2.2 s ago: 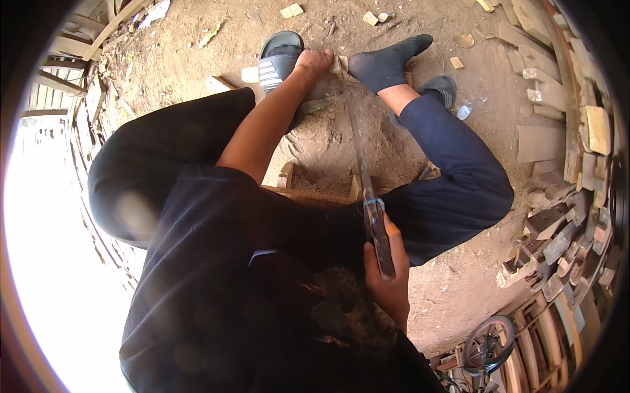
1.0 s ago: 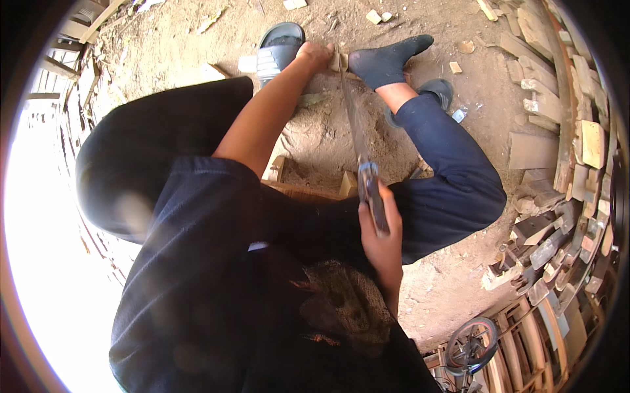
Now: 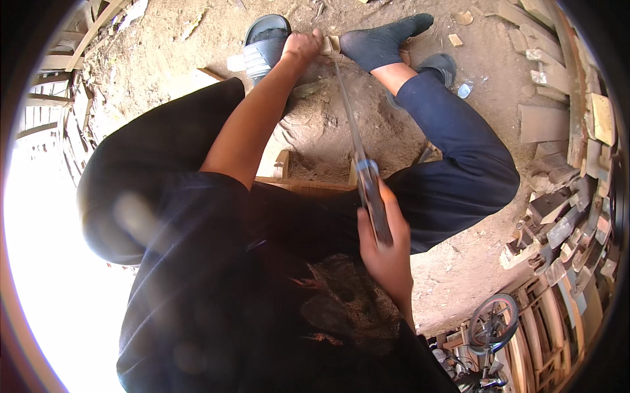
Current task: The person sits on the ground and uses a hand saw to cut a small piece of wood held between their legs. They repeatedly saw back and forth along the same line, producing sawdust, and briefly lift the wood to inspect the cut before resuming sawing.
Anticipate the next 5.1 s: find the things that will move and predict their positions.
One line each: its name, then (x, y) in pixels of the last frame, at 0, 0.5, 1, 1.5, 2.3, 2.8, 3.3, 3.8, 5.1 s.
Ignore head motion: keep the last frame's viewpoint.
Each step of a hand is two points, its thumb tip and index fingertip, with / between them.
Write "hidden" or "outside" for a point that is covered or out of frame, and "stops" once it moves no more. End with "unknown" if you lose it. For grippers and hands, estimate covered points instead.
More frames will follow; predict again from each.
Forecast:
hand saw with wooden handle: (358, 145) (362, 142) (361, 132) (370, 162) (368, 144) (359, 156) (366, 157) (362, 146) (358, 126)
left hand: (324, 58)/(311, 38) (330, 63)/(313, 36) (329, 62)/(313, 35) (330, 62)/(320, 36) (340, 61)/(321, 36) (321, 61)/(307, 41) (329, 56)/(315, 39) (326, 53)/(315, 39) (332, 61)/(318, 38)
right hand: (365, 211)/(380, 174) (367, 209)/(381, 173) (367, 199)/(380, 163) (377, 224)/(389, 190) (376, 207)/(390, 172) (372, 223)/(384, 187) (373, 221)/(385, 184) (372, 211)/(383, 175) (366, 199)/(378, 162)

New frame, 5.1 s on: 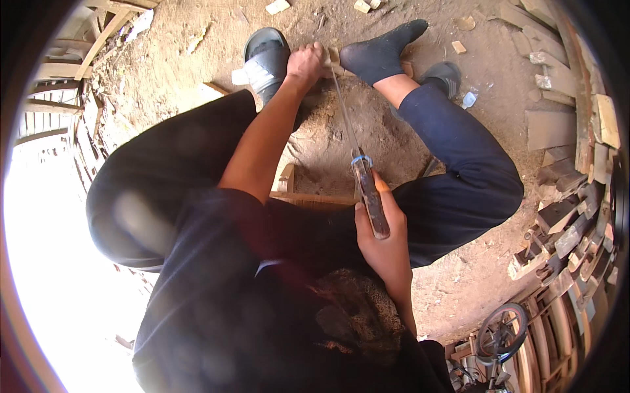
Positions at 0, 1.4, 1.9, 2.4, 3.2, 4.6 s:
hand saw with wooden handle: (353, 143) (361, 159) (360, 184) (356, 157) (370, 169) (403, 69)
small piece of pale wood: (329, 55) (325, 55) (316, 52) (322, 57) (327, 60) outside
left hand: (329, 74)/(314, 52) (322, 73)/(313, 54) (315, 69)/(300, 50) (316, 62)/(307, 48) (325, 71)/(315, 50) (384, 17)/outside
right hand: (364, 215)/(375, 178) (365, 222)/(379, 190) (357, 243)/(374, 204) (356, 217)/(370, 183) (386, 242)/(396, 209) (423, 118)/(421, 101)

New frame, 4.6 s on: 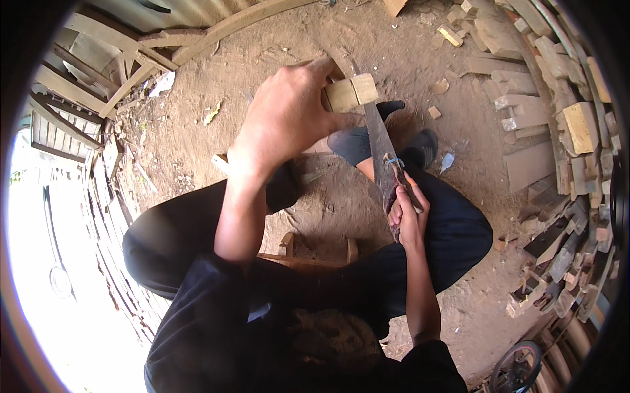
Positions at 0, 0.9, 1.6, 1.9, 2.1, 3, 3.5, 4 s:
hand saw with wooden handle: (381, 147) (380, 153) (381, 148) (382, 148) (382, 146) (399, 142) (368, 194) (360, 217)
small piece of pale wood: (349, 93) (347, 100) (347, 96) (346, 97) (345, 97) (328, 75) (323, 113) (324, 131)
left hand: (348, 117)/(335, 80) (335, 118)/(329, 91) (340, 120)/(328, 84) (340, 122)/(328, 84) (338, 121)/(327, 87) (336, 101)/(316, 68) (323, 123)/(317, 111) (318, 139)/(314, 135)
right hand: (399, 188)/(399, 173) (405, 188)/(400, 175) (406, 185)/(401, 170) (405, 185)/(402, 170) (404, 185)/(403, 170) (409, 201)/(416, 175) (378, 253)/(388, 225) (370, 273)/(380, 249)

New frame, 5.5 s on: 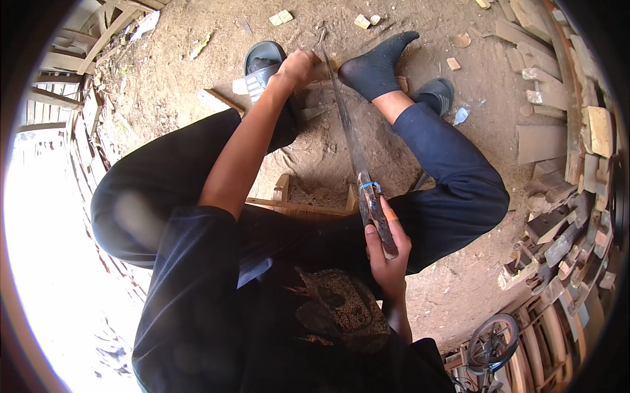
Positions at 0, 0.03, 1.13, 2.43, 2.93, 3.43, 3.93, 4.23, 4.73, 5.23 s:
hand saw with wooden handle: (359, 165) (359, 165) (353, 153) (362, 181) (360, 166) (358, 184) (356, 154) (354, 161) (361, 194) (360, 162)
left hand: (319, 71)/(314, 67) (318, 71)/(314, 67) (316, 79)/(313, 65) (314, 76)/(303, 60) (321, 81)/(310, 61) (317, 76)/(313, 61) (319, 78)/(312, 63) (312, 74)/(309, 61) (310, 73)/(308, 60) (330, 78)/(314, 62)
right hand: (368, 228)/(380, 200) (368, 227)/(380, 200) (355, 216)/(372, 183) (358, 238)/(374, 208) (358, 226)/(373, 196) (354, 246)/(375, 209) (359, 222)/(373, 187) (356, 232)/(368, 197) (357, 247)/(375, 211) (362, 237)/(374, 205)

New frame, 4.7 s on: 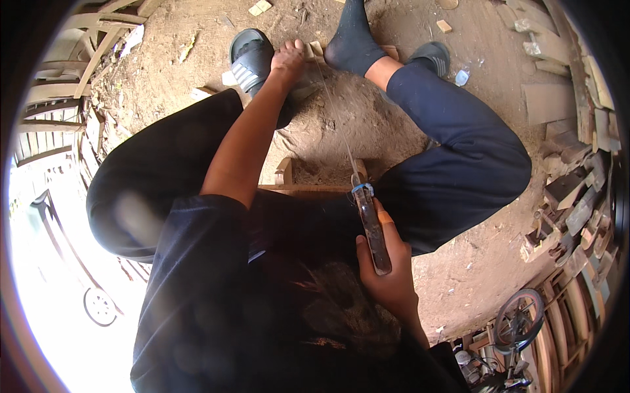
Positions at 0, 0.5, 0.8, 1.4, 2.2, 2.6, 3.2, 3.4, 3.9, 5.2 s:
hand saw with wooden handle: (354, 169) (350, 136) (356, 144) (359, 166) (349, 146) (351, 165) (347, 146) (348, 163) (347, 158) (355, 153)
left hand: (298, 59)/(293, 47) (318, 60)/(299, 47) (316, 62)/(299, 47) (309, 65)/(298, 50) (302, 57)/(296, 48) (308, 60)/(301, 46) (315, 66)/(298, 47) (305, 63)/(295, 47) stops
right hand: (357, 227)/(372, 185) (362, 216)/(371, 180) (373, 217)/(378, 182) (374, 232)/(384, 194) (363, 222)/(374, 182) (360, 227)/(372, 187) (358, 216)/(369, 176) (361, 223)/(372, 183) (355, 217)/(366, 178) (367, 216)/(376, 181)

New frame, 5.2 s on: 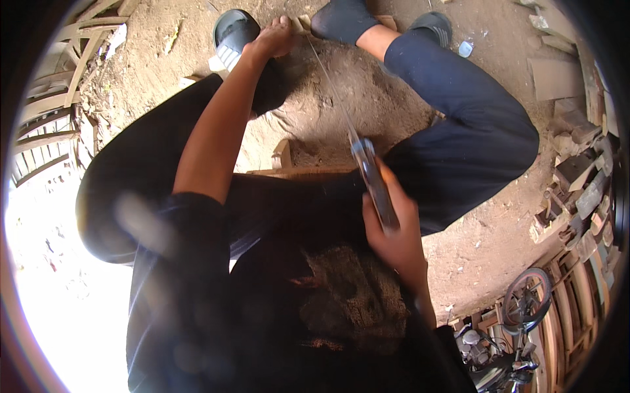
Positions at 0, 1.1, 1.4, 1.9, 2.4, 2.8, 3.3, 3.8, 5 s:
hand saw with wooden handle: (353, 133) (355, 154) (358, 136) (350, 133) (357, 135) (344, 105) (361, 152) (346, 106) (359, 131)
small piece of pale wood: (299, 24) (290, 36) (307, 26) (298, 28) (307, 25) (300, 21) (290, 28) (287, 25) (302, 25)
left hand: (301, 40)/(286, 21) (272, 22)/(283, 23) (295, 34)/(294, 28) (293, 40)/(286, 31) (299, 40)/(291, 25) (311, 42)/(291, 23) (295, 45)/(277, 30) (294, 41)/(277, 27) (304, 44)/(288, 30)
right hand: (370, 200)/(379, 162) (373, 215)/(380, 175) (374, 208)/(380, 166) (369, 206)/(377, 163) (376, 211)/(384, 167) (367, 194)/(377, 148) (367, 210)/(377, 163) (359, 191)/(365, 145) (384, 200)/(387, 162)

